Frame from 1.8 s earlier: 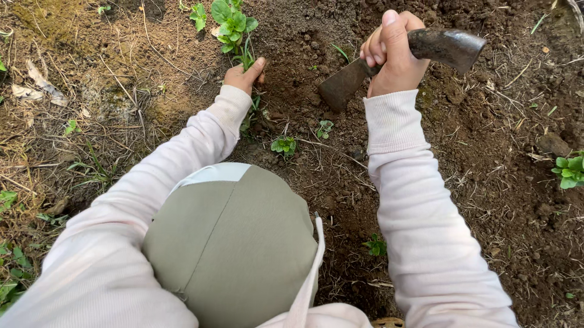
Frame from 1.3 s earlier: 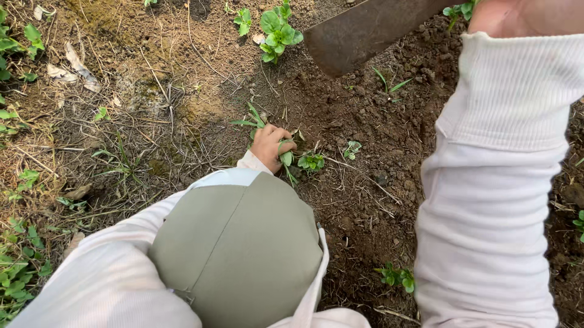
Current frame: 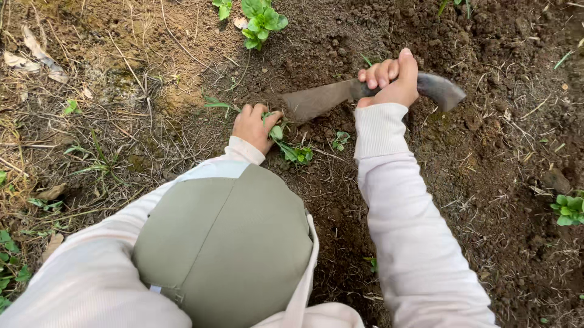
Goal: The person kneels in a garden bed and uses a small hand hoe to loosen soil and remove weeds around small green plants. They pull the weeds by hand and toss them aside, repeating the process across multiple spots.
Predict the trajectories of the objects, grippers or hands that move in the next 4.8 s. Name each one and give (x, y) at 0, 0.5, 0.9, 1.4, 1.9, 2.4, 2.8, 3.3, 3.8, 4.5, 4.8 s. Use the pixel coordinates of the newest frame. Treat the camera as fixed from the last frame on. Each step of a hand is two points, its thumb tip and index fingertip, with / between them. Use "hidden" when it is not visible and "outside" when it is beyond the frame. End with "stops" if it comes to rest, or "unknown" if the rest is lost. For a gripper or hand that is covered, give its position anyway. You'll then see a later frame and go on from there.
hand hoe with broad metal blade and dark handle: (358, 88) (346, 80) (367, 110) (411, 110) (448, 100) (431, 116) (459, 123) (462, 114) (465, 112) (461, 106) (453, 126)
bunch of green weeds: (275, 130) (241, 124) (266, 127) (268, 121) (296, 126) (283, 109) (265, 106) (286, 123) (285, 109) (279, 91) (285, 127)
left hand: (271, 135)/(278, 112) (256, 117)/(252, 104) (273, 145)/(278, 112) (262, 130)/(277, 108) (281, 139)/(277, 130) (281, 121)/(273, 114) (267, 116)/(267, 98) (273, 127)/(283, 117) (288, 115)/(285, 99) (275, 98)/(285, 77) (276, 130)/(290, 120)
right hand: (413, 49)/(397, 76) (376, 29)/(371, 57) (419, 87)/(405, 103) (456, 51)/(444, 94) (422, 75)/(418, 103) (407, 94)/(403, 120) (439, 97)/(430, 122) (441, 86)/(430, 114) (439, 85)/(433, 114) (438, 79)/(434, 110) (533, 78)/(501, 116)

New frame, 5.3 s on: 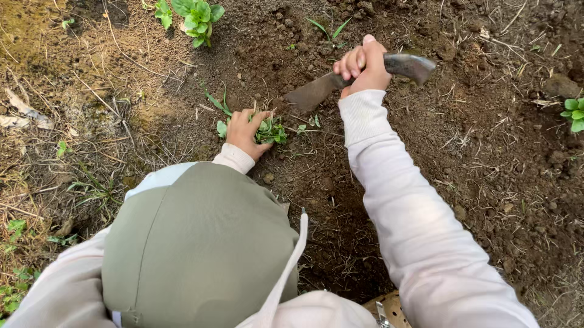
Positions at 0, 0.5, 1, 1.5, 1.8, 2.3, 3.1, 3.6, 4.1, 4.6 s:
hand hoe with broad metal blade and dark handle: (339, 80) (336, 63) (340, 95) (373, 95) (382, 122) (382, 120) (379, 130) (301, 212) (337, 194) (371, 98)
bunch of green weeds: (264, 130) (245, 121) (259, 125) (259, 153) (277, 166) (284, 167) (272, 156) (230, 127) (248, 167) (244, 132)
left hand: (269, 147)/(266, 117) (253, 135)/(253, 117) (255, 134)/(264, 116) (266, 170)/(260, 139) (276, 173)/(288, 148) (278, 170)/(292, 158) (267, 160)/(281, 148) (234, 125)/(234, 108) (262, 178)/(259, 143) (251, 144)/(251, 120)
right hand: (369, 35)/(367, 62) (366, 4)/(365, 37) (361, 39)/(356, 73) (422, 56)/(411, 74) (431, 82)/(418, 104) (423, 53)/(413, 91) (434, 96)/(416, 114) (270, 191)/(290, 200) (302, 193)/(321, 206) (437, 41)/(426, 77)

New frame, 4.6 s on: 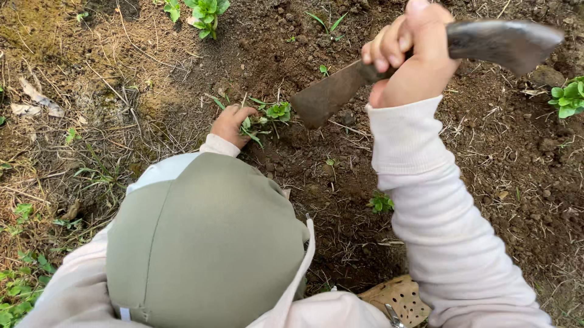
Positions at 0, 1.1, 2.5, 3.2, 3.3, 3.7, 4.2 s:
hand hoe with broad metal blade and dark handle: (367, 71) (393, 53) outside outside outside outside outside
bunch of green weeds: (248, 123) (256, 104) (289, 67) (237, 80) (238, 87) (282, 85) (290, 94)
left hand: (255, 135)/(255, 111) (251, 110)/(263, 92) (283, 73)/(299, 51) (231, 84)/(242, 65) (230, 92)/(240, 74) (273, 85)/(293, 73) (277, 89)/(288, 86)
right hand: (423, 16)/(415, 49) (366, 35)/(371, 59) outside outside outside outside outside

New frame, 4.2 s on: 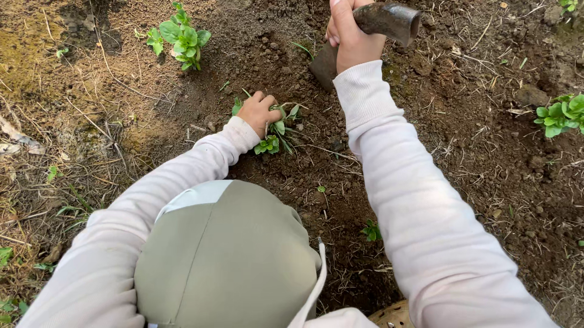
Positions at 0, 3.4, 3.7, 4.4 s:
hand hoe with broad metal blade and dark handle: (363, 18) hidden (327, 60) (359, 29)
bunch of green weeds: (278, 121) (261, 84) (270, 122) (241, 165)
left hand: (265, 116)/(276, 113) (273, 95)/(273, 96) (255, 124)/(279, 113) (249, 175)/(242, 149)

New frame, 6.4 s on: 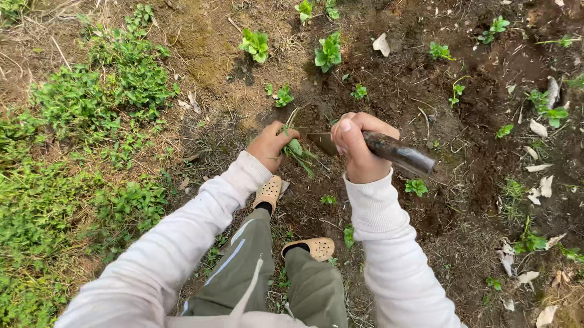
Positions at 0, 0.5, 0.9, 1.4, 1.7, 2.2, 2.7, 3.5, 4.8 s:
hand hoe with broad metal blade and dark handle: (370, 141) (397, 108) hidden hidden hidden hidden hidden hidden hidden
bunch of green weeds: (294, 147) (265, 121) (180, 114) (22, 327) outside outside outside hidden hidden
left hand: (277, 153)/(296, 136) (235, 133)/(261, 102) (145, 140)/(137, 83) outside outside outside outside outside outside
right hand: (344, 123)/(349, 148) (309, 55)/(336, 132) unknown

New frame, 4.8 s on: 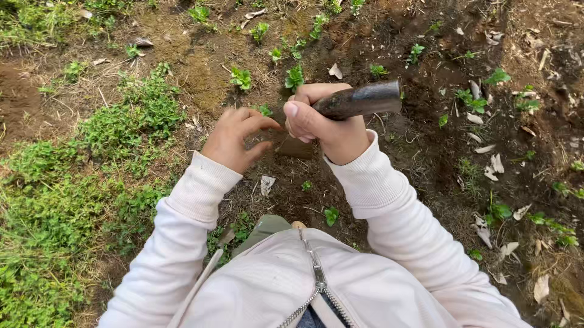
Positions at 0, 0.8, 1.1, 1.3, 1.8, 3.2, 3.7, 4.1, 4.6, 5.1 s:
hand hoe with broad metal blade and dark handle: (327, 108) (382, 125) (435, 170) (489, 213) outside outside outside outside outside (549, 311)
left hand: (268, 148)/(273, 127) (337, 118)/(360, 107) (367, 141)/(384, 138) (399, 161)/(415, 164) (504, 243)/(531, 241) outside outside outside outside (490, 302)/(489, 282)
right hand: (287, 105)/(307, 129) (360, 103)/(357, 122) (415, 142)/(407, 169) (470, 183)/(453, 206) outside outside outside outside outside (562, 306)/(557, 311)

